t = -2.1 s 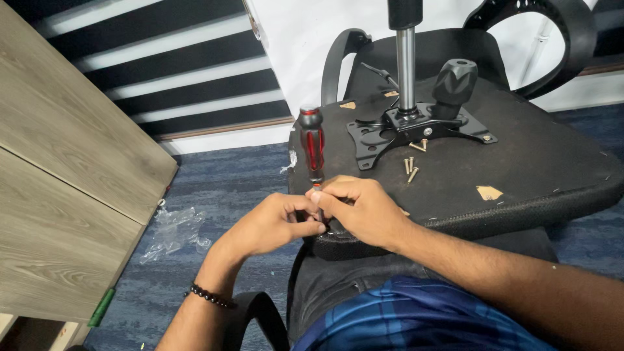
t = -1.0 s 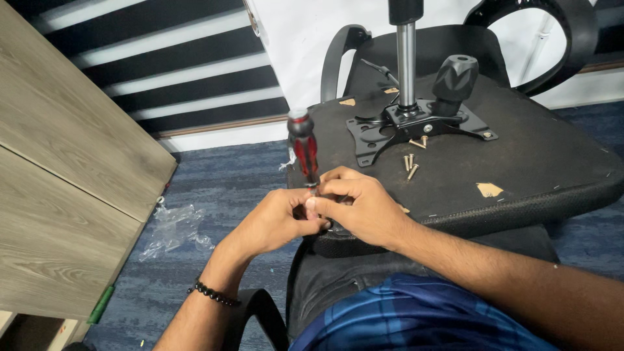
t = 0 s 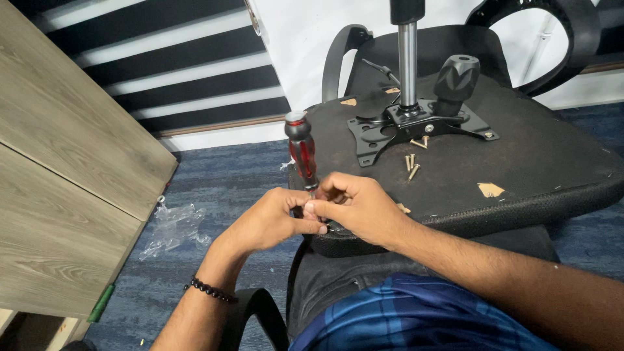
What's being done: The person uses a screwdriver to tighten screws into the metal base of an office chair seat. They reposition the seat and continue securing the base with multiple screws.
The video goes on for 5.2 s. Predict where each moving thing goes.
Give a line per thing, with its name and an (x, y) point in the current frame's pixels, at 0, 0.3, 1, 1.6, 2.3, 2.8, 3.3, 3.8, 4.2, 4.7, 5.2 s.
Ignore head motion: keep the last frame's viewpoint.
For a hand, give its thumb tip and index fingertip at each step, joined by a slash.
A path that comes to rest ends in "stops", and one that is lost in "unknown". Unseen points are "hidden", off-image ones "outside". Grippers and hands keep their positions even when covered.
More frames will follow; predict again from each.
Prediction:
red and black screwdriver: (306, 168) (307, 168) (299, 171) (325, 174) (322, 169) (316, 161) (312, 163) (317, 158) (309, 168) (312, 161) (312, 162)
left hand: (322, 230)/(317, 226) (323, 232)/(314, 227) (316, 230)/(320, 226) (323, 233)/(324, 227) (322, 231)/(315, 229) (320, 224)/(331, 216) (322, 221)/(323, 217) (323, 218)/(322, 220) (320, 219)/(319, 219) (317, 217)/(326, 208) (323, 219)/(312, 218)
right hand: (313, 206)/(315, 204) (314, 206)/(314, 211) (312, 209)/(313, 208) (308, 215)/(304, 213) (317, 207)/(318, 208) (317, 202)/(309, 202) (314, 203)/(318, 197) (322, 197)/(318, 201) (314, 208)/(313, 196) (319, 199)/(319, 205) (315, 203)/(316, 201)

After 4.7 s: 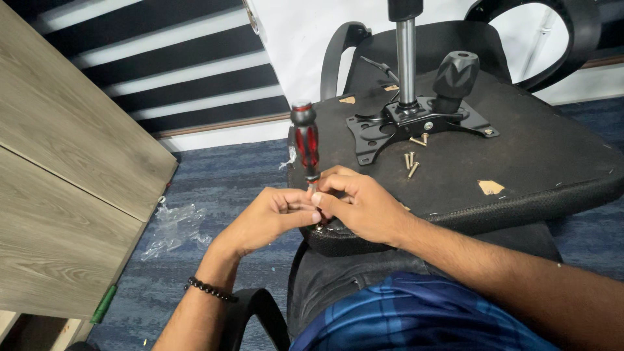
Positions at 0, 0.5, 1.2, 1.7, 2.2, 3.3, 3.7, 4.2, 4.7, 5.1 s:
left hand: (316, 217)/(324, 208) (321, 219)/(310, 218) (315, 220)/(326, 213) (321, 219)/(323, 215) (316, 222)/(325, 210) (318, 224)/(320, 221) (321, 226)/(316, 221) (321, 228)/(313, 223) (318, 222)/(323, 221) (329, 225)/(315, 222)

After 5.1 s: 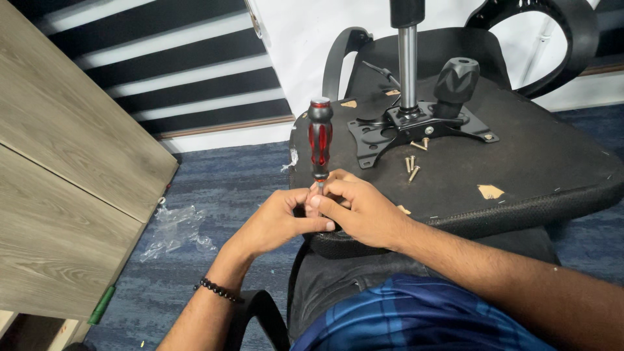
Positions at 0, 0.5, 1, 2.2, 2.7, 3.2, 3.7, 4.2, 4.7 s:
red and black screwdriver: (320, 158) (322, 157) (324, 157) (343, 157) (352, 155) (350, 158) (358, 155) (351, 158) (348, 161)
left hand: (331, 225)/(317, 222) (327, 227)/(314, 223) (322, 226)/(320, 225) (321, 233)/(324, 222) (331, 232)/(314, 226) (329, 233)/(303, 226) (324, 232)/(323, 224) (327, 239)/(315, 222) (327, 233)/(307, 226)
right hand: (316, 202)/(315, 206) (315, 204)/(314, 211) (315, 203)/(316, 209) (318, 197)/(317, 208) (322, 189)/(319, 206) (322, 197)/(319, 207) (327, 192)/(324, 204) (324, 196)/(322, 210) (322, 200)/(321, 214)

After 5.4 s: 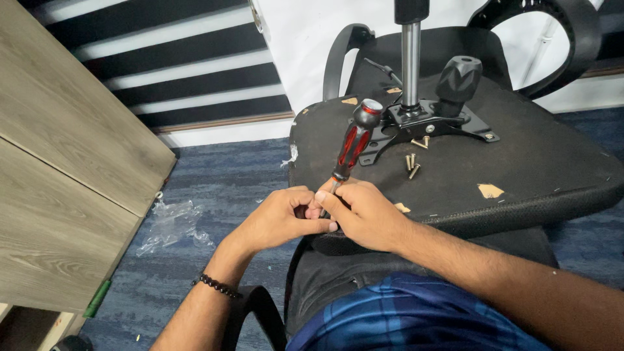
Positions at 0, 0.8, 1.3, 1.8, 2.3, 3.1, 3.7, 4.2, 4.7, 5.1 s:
red and black screwdriver: (348, 159) (331, 158) (314, 168) (292, 162) (305, 151) (304, 155) (302, 162) (295, 157) (301, 157) (301, 162)
left hand: (332, 228)/(306, 221) (327, 223)/(320, 220) (311, 219)/(322, 215) (313, 221)/(320, 216) (315, 219)/(323, 217) (318, 221)/(325, 217) (317, 224)/(317, 219) (317, 224)/(321, 223) stops
right hand: (320, 195)/(315, 212) (314, 204)/(314, 211) (308, 205)/(300, 199) (306, 207)/(318, 198) (313, 198)/(311, 198) (313, 198)/(305, 196) (309, 207)/(311, 198) (312, 201)/(307, 208) (309, 210)/(303, 195) (310, 211)/(311, 205)

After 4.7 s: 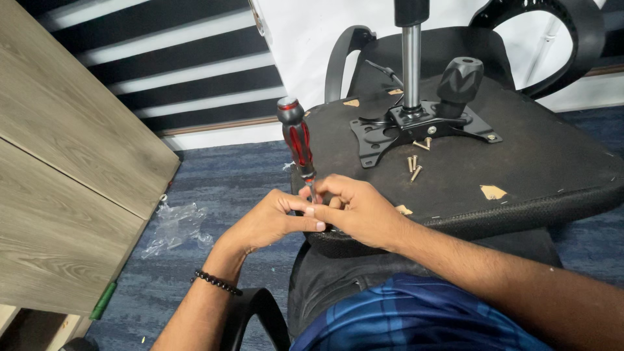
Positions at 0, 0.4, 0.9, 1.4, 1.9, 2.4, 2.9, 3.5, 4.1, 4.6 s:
red and black screwdriver: (303, 158) (303, 164) (290, 161) (302, 158) (321, 150) (327, 157) (331, 162) (322, 162) (340, 159) (332, 163)
left hand: (322, 227)/(323, 224) (321, 227)/(325, 223) (323, 227)/(325, 220) (330, 226)/(321, 222) (325, 226)/(320, 225) (320, 230)/(325, 227) (331, 232)/(334, 216) (321, 226)/(326, 217) (320, 220)/(330, 215) (321, 219)/(325, 213)
right hand: (311, 211)/(306, 196) (312, 212)/(313, 206) (310, 211)/(305, 202) (313, 200)/(308, 199) (316, 196)/(310, 196) (317, 200)/(304, 206) (314, 204)/(310, 217) (314, 207)/(299, 198) (321, 201)/(311, 196) (310, 203)/(310, 205)

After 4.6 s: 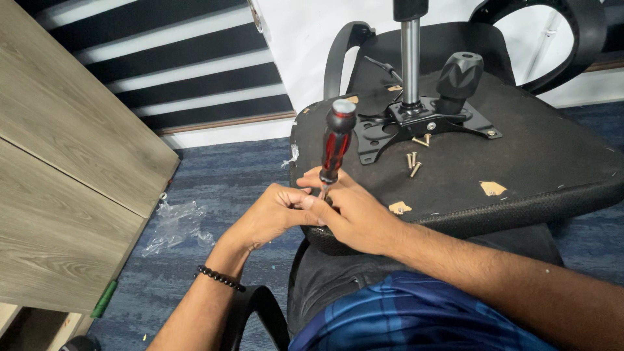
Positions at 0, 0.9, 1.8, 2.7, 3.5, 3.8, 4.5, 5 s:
red and black screwdriver: (331, 162) (307, 166) (301, 155) (313, 155) (303, 158) (289, 170) (325, 169) (370, 147)
left hand: (320, 218)/(325, 212) (318, 219)/(327, 214) (316, 219)/(324, 218) (319, 227)/(322, 220) (321, 227)/(320, 224) (321, 224)/(321, 224) (320, 225)/(329, 215) (328, 230)/(309, 225)
right hand: (309, 202)/(309, 204) (313, 200)/(317, 200) (311, 193)/(311, 197) (310, 198)/(307, 205) (315, 199)/(307, 198) (306, 207)/(305, 201) (312, 204)/(300, 199) (334, 180)/(326, 181)

